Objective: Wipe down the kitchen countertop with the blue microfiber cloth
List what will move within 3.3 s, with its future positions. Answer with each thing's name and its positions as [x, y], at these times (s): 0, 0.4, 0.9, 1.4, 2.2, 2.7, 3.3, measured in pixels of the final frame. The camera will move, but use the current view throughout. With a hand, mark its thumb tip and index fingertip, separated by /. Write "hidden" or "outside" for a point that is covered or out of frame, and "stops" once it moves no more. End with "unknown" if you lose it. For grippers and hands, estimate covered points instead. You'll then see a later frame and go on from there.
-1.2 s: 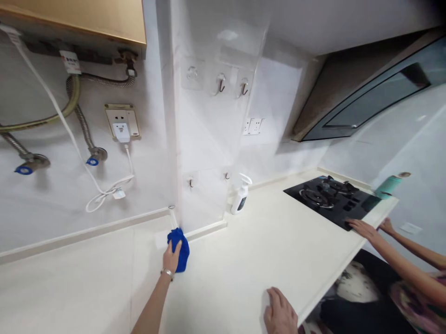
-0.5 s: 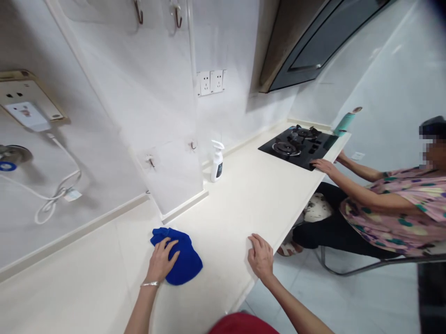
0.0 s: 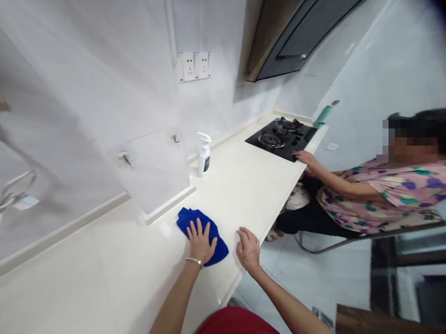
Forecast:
blue microfiber cloth: [202, 237] [213, 239] outside outside outside outside outside
left hand: [214, 238]/[209, 223] [223, 250]/[222, 234] outside outside outside outside unknown
right hand: [243, 243]/[237, 232] [244, 244]/[238, 233] [244, 246]/[239, 235] [242, 249]/[236, 237] [243, 255]/[236, 241] outside outside

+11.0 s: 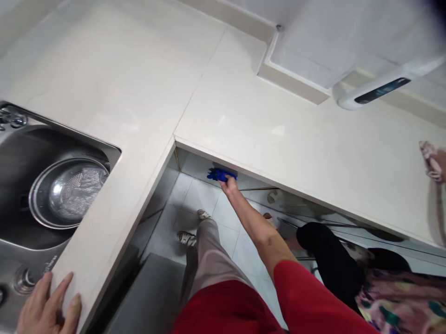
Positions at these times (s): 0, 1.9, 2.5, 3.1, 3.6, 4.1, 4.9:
blue microfiber cloth: [222, 174] [222, 174] [255, 193] [273, 146] [268, 116] [197, 113] [308, 162]
left hand: [77, 299]/[69, 275] [112, 252]/[97, 231] [145, 197]/[132, 175] [141, 194]/[129, 175] [142, 193]/[130, 175] [143, 190]/[129, 171] [143, 192]/[128, 170]
right hand: [224, 174]/[227, 172] [231, 163]/[226, 162] [265, 197]/[265, 189] [263, 164]/[265, 149] [251, 124]/[255, 115] [177, 127]/[179, 114] [288, 169]/[291, 158]

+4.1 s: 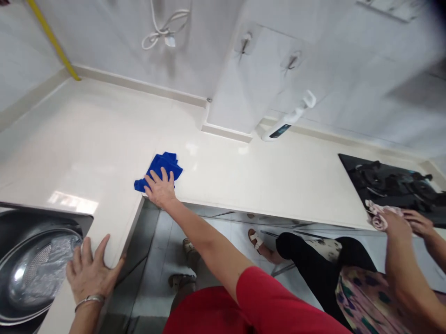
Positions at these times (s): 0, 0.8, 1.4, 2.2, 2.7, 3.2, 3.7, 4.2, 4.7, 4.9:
blue microfiber cloth: [160, 173] [252, 191] [171, 153] [245, 158] [239, 166] [232, 150] [193, 156] [190, 153] [178, 127] [183, 119]
right hand: [145, 187]/[146, 176] [240, 200]/[241, 189] [163, 168]/[160, 158] [235, 167]/[238, 158] [226, 175]/[231, 166] [218, 156]/[223, 149] [202, 169]/[200, 160] [249, 196]/[249, 188] stops

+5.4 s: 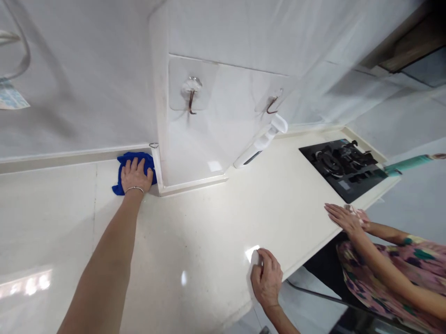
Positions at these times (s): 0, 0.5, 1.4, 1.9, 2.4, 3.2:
blue microfiber cloth: [135, 173] [136, 209] [216, 269] [188, 215] [203, 198] [233, 198]
left hand: [149, 169]/[143, 160] [152, 209]/[144, 196] [227, 279]/[225, 256] [204, 212]/[188, 199] [224, 197]/[206, 188] [242, 212]/[243, 197]
right hand: [260, 267]/[258, 252] [260, 267]/[257, 251] [282, 253]/[275, 239] stops

